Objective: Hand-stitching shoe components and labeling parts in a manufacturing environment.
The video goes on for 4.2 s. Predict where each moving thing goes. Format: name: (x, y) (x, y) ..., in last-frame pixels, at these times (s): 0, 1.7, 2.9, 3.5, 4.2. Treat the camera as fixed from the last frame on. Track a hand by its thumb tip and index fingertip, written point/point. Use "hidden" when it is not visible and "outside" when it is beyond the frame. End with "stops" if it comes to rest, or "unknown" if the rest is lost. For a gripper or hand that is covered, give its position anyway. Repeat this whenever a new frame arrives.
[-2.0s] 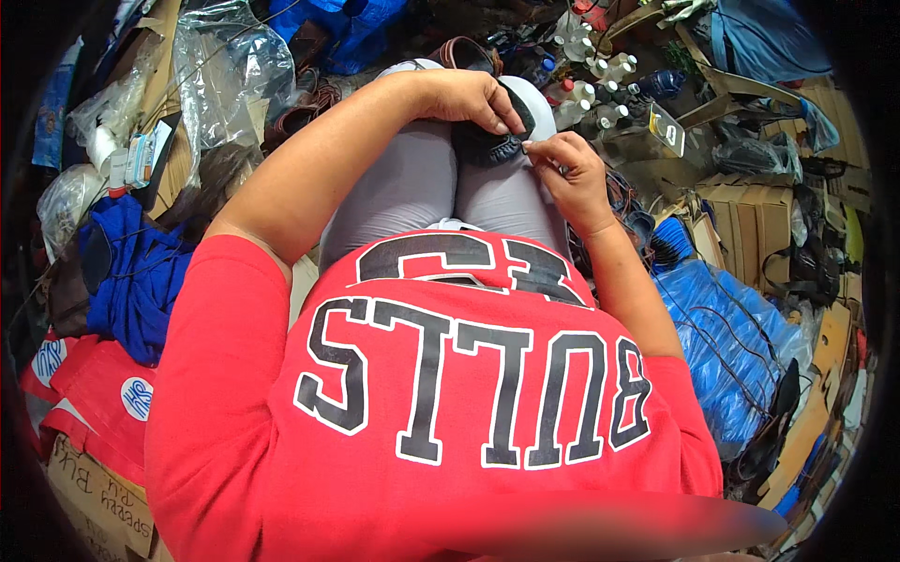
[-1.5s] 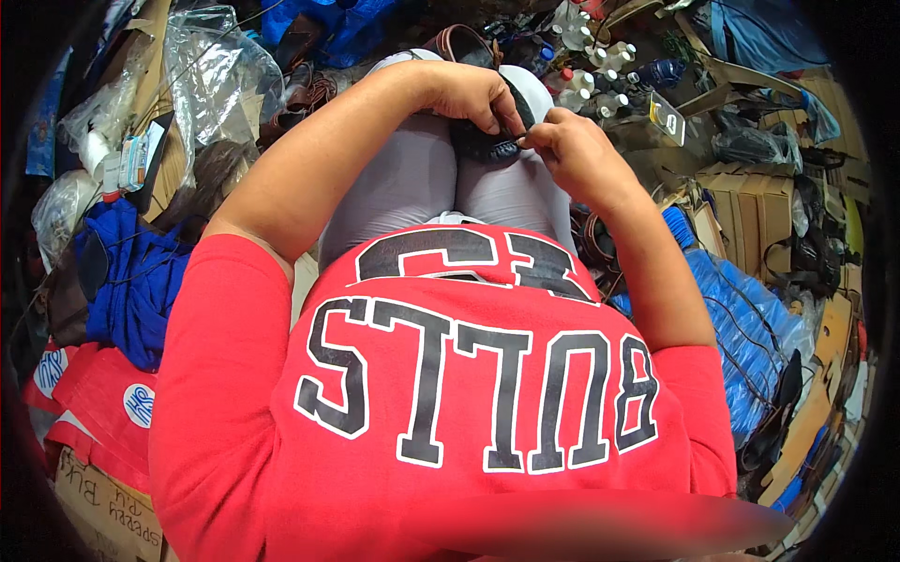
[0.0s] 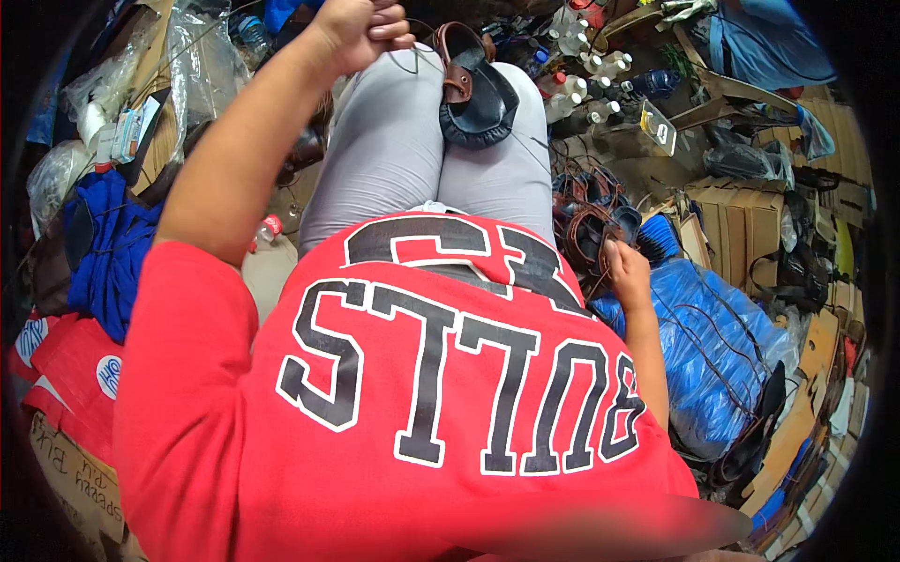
black and brown leather shoe upper: (475, 94) (475, 94) (479, 109) stops
black stitching thread: (537, 142) (413, 178) (411, 182) (409, 183) (408, 189)
left hand: outside/(379, 9) (353, 13)/(358, 2) (502, 114)/(512, 111) (502, 117)/(513, 114) (494, 124)/(514, 122)
right hand: (601, 240)/(607, 253) (524, 147)/(544, 161) (536, 148)/(527, 133) (534, 150)/(526, 136) (542, 148)/(524, 133)

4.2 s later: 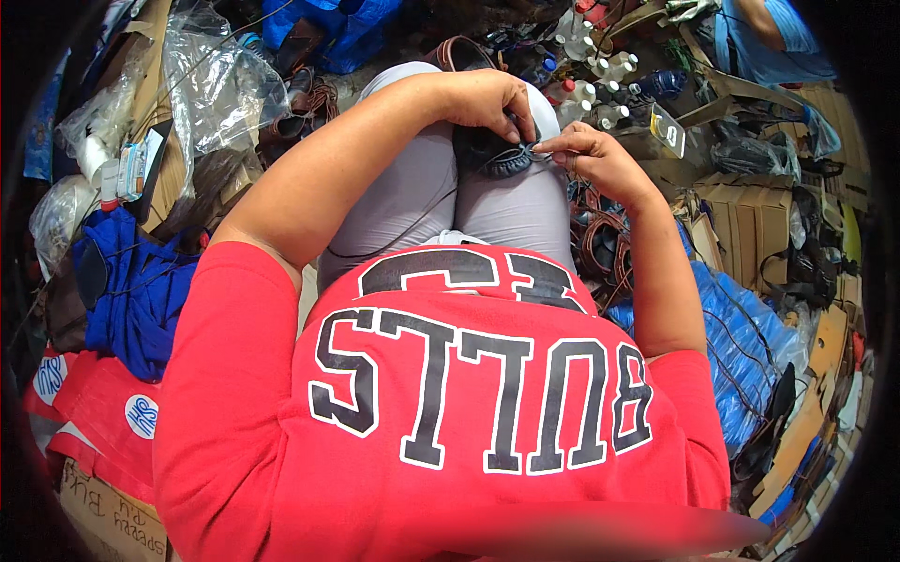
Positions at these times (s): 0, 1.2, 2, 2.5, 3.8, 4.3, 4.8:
black and brown leather shoe upper: (488, 132) (489, 113) (491, 112) (493, 111) (500, 114) stops
black stitching thread: (426, 214) (455, 168) (415, 193) (412, 197) (403, 194) (542, 158) (533, 149)
left hand: (509, 144)/(528, 140) (456, 151)/(468, 144) (472, 134)/(488, 132) (478, 139)/(495, 136) (490, 135)/(487, 126) (498, 138)/(498, 133) (497, 141)/(496, 133)
right hand: (557, 166)/(539, 151) (541, 179)/(530, 160) (556, 163)/(530, 151) (549, 163)/(527, 149) (539, 153)/(541, 150) (564, 181)/(565, 178) (558, 147)/(555, 142)

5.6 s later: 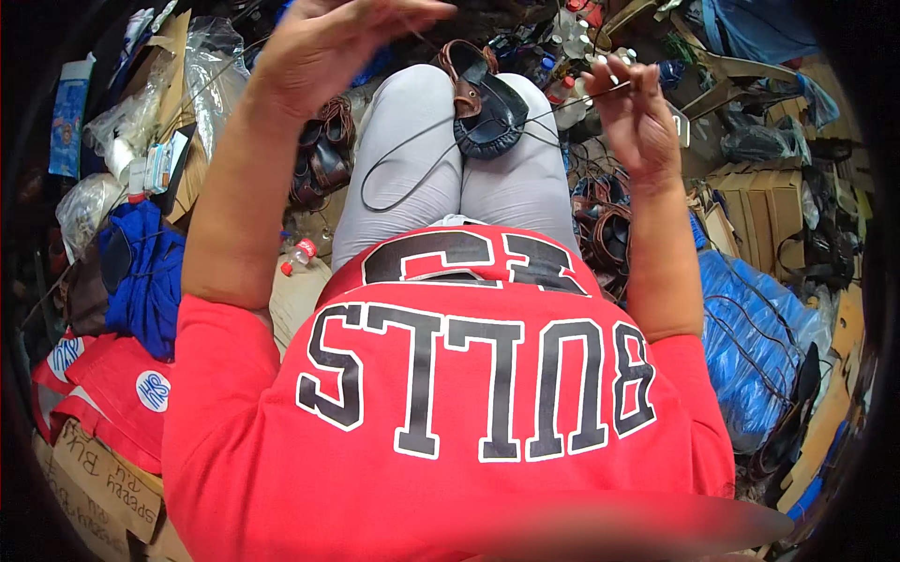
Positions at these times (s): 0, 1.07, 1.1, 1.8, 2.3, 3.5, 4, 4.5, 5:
black and brown leather shoe upper: (484, 104) (493, 106) (492, 104) (493, 104) (487, 121) (483, 126) (497, 109) (481, 105) (481, 105)
black stitching thread: (429, 131) (530, 132) (530, 132) (534, 137) (533, 132) (524, 150) (530, 137) (538, 135) (540, 139)
left hand: outside/(393, 5) (468, 136)/(483, 115) (467, 136)/(479, 118) (463, 127)/(466, 121) (508, 121)/(517, 109) (494, 139)/(514, 135) (492, 128)/(494, 105) (395, 55)/(395, 74) (402, 6)/(401, 43)
right hand: (656, 79)/(636, 73) (534, 141)/(532, 148) (536, 139)/(538, 150) (552, 141)/(563, 162) (556, 130)/(548, 117) (537, 147)/(522, 142) (546, 139)/(542, 142) (691, 221)/(672, 191) (688, 226)/(673, 212)

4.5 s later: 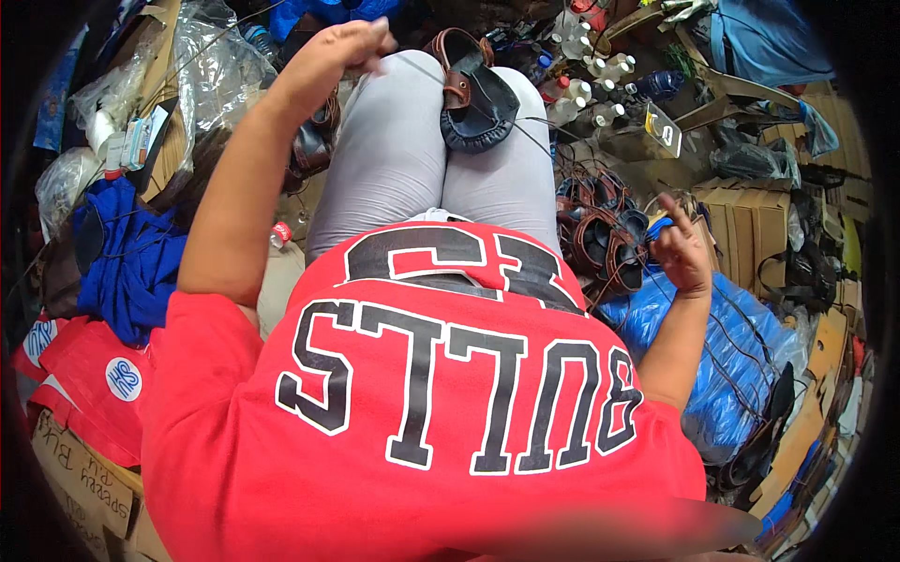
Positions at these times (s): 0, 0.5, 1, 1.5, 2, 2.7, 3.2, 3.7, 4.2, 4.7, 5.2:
black and brown leather shoe upper: (475, 96) (475, 96) (475, 96) (478, 112) (478, 112) (479, 113) (479, 117) (480, 100) stops
black stitching thread: (530, 133) (532, 137) (528, 129) (512, 127) (529, 142) (531, 144) (535, 145) (382, 74) stops
metal sewing needle: hidden hidden hidden hidden (531, 129) (524, 123) (516, 127) stops
left hand: (389, 38)/(388, 58) outside/(398, 26) outside/(368, 14) (504, 116)/(506, 102) (507, 116)/(506, 109) (504, 119)/(510, 113) (492, 125)/(512, 120) (454, 112)/(473, 105) (461, 121)/(476, 117) (464, 122)/(478, 119) (467, 130)/(479, 117)
right hand: (676, 233)/(660, 200) (673, 238)/(658, 222) (655, 244)/(642, 241) (517, 134)/(523, 131) (552, 148)/(547, 138) (540, 137)/(530, 125) (533, 140)/(520, 128) (525, 156)/(513, 138) (544, 147)/(514, 132) (542, 145)/(512, 129) (521, 143)/(510, 124)

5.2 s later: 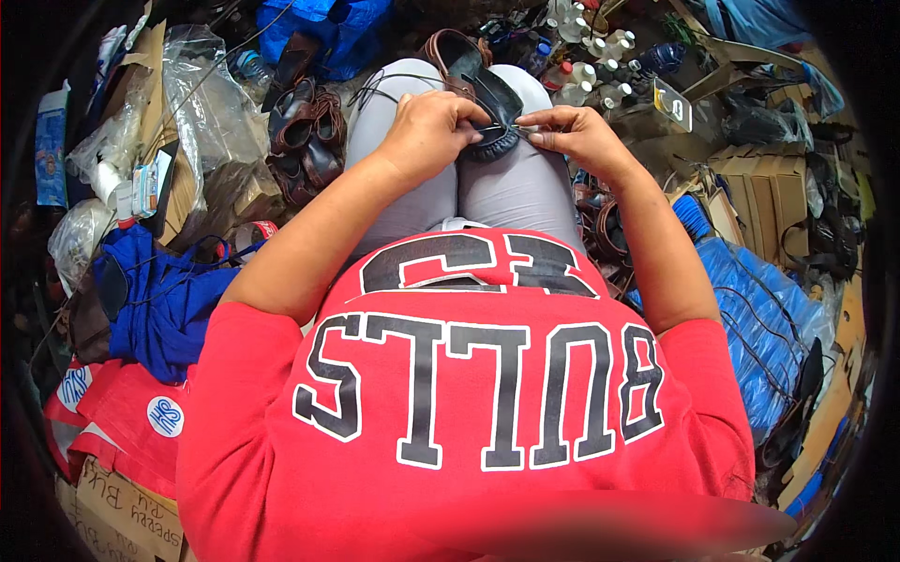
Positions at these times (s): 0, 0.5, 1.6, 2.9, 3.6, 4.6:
black stitching thread: (380, 87) (379, 89) (390, 88) (524, 125) (520, 125) (384, 109)
left hand: (474, 135)/(485, 121) (492, 128)/(489, 121) (477, 126)/(480, 122) (79, 159)/(74, 149) (504, 123)/(506, 115) (493, 123)/(501, 106)
right hand: (531, 142)/(518, 123) (520, 132)/(521, 129) (531, 132)/(528, 130) (704, 231)/(702, 222) (533, 129)/(530, 121) (522, 141)/(516, 133)

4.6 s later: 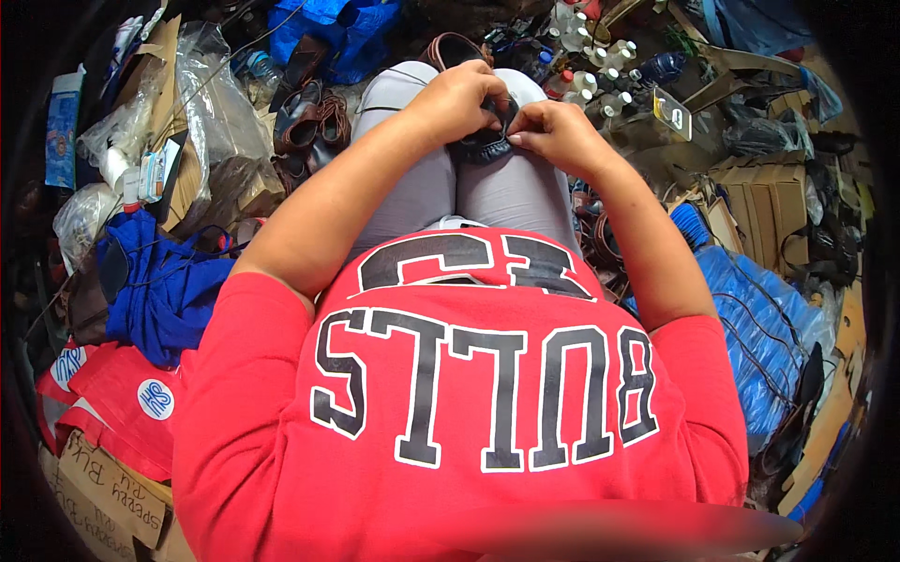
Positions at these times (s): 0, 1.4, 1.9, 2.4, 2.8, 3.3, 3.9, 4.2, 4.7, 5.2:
black and brown leather shoe upper: (481, 115) (486, 99) (476, 95) (489, 93) (501, 97) (495, 108) (493, 123) (495, 125) (496, 127) (501, 130)
black stitching thread: (387, 108) (423, 112) (423, 112) (423, 112) (423, 112) (388, 95) (527, 141) (528, 144) (528, 145) (547, 148)
left hand: (492, 125)/(500, 109) (433, 43)/(408, 42) (420, 62)/(407, 58) (437, 61)/(424, 41) (495, 107)/(487, 83) (520, 115)/(519, 105) (508, 123)/(514, 117) (505, 124)/(518, 119) (506, 125)/(519, 120) (506, 133)/(525, 128)
right hand: (520, 143)/(514, 135) (565, 103)/(559, 71) (500, 131)/(512, 122) (504, 135)/(524, 148) (512, 141)/(531, 142) (525, 135)/(543, 146) (566, 149)/(562, 153) (554, 148)/(540, 137) stops

